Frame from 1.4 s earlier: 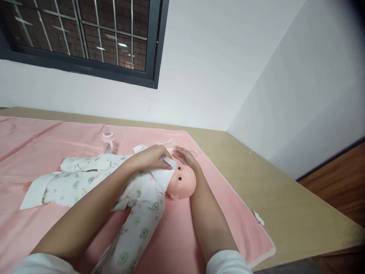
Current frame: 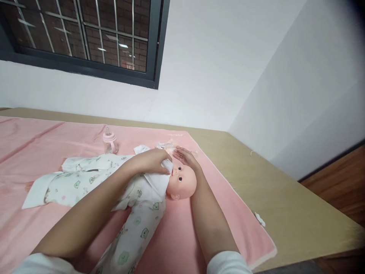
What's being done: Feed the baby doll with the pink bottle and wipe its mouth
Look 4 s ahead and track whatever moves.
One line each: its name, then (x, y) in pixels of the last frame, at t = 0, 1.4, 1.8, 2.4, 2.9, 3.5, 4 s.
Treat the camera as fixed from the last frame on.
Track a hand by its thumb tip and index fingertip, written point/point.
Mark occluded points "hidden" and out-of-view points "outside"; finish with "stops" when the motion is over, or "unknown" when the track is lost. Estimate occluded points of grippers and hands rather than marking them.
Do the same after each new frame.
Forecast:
white tissue: (161, 177) (165, 176) (165, 175) (164, 171) (162, 152) (168, 144) (183, 148)
left hand: (167, 172)/(165, 172) (171, 168)/(174, 170) (171, 170)/(173, 172) (168, 163)/(166, 167) (162, 141)/(166, 144) (129, 118)/(129, 118) unknown
right hand: (178, 150)/(177, 147) (177, 150)/(177, 148) (178, 150)/(177, 147) (177, 150)/(177, 148) (172, 142)/(167, 138) (177, 136)/(179, 138) (187, 136)/(187, 133)

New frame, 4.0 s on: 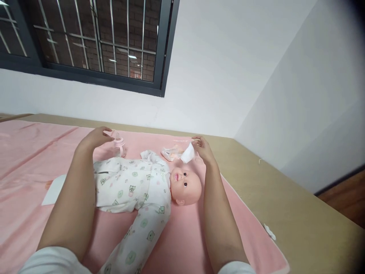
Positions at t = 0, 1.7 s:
white tissue: (188, 154) (175, 151)
pink baby bottle: (118, 145) (134, 136)

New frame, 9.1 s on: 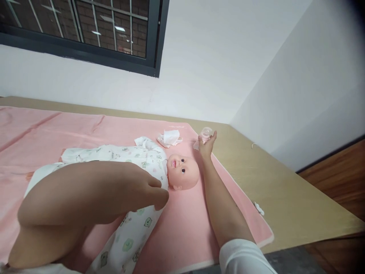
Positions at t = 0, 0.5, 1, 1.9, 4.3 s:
pink baby bottle: (205, 137) (204, 134) (194, 118) (158, 131) (110, 132)
right hand: (200, 136)/(215, 131) (198, 135)/(211, 130) (190, 119)/(200, 109) (157, 124)/(164, 112) (200, 139)/(202, 140)

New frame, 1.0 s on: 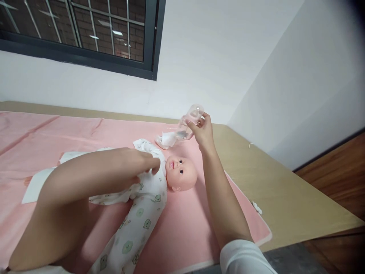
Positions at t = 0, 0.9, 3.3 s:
pink baby bottle: (191, 119) (156, 133) (108, 135)
right hand: (187, 121)/(196, 111) (154, 127)/(161, 115) (197, 140)/(200, 141)

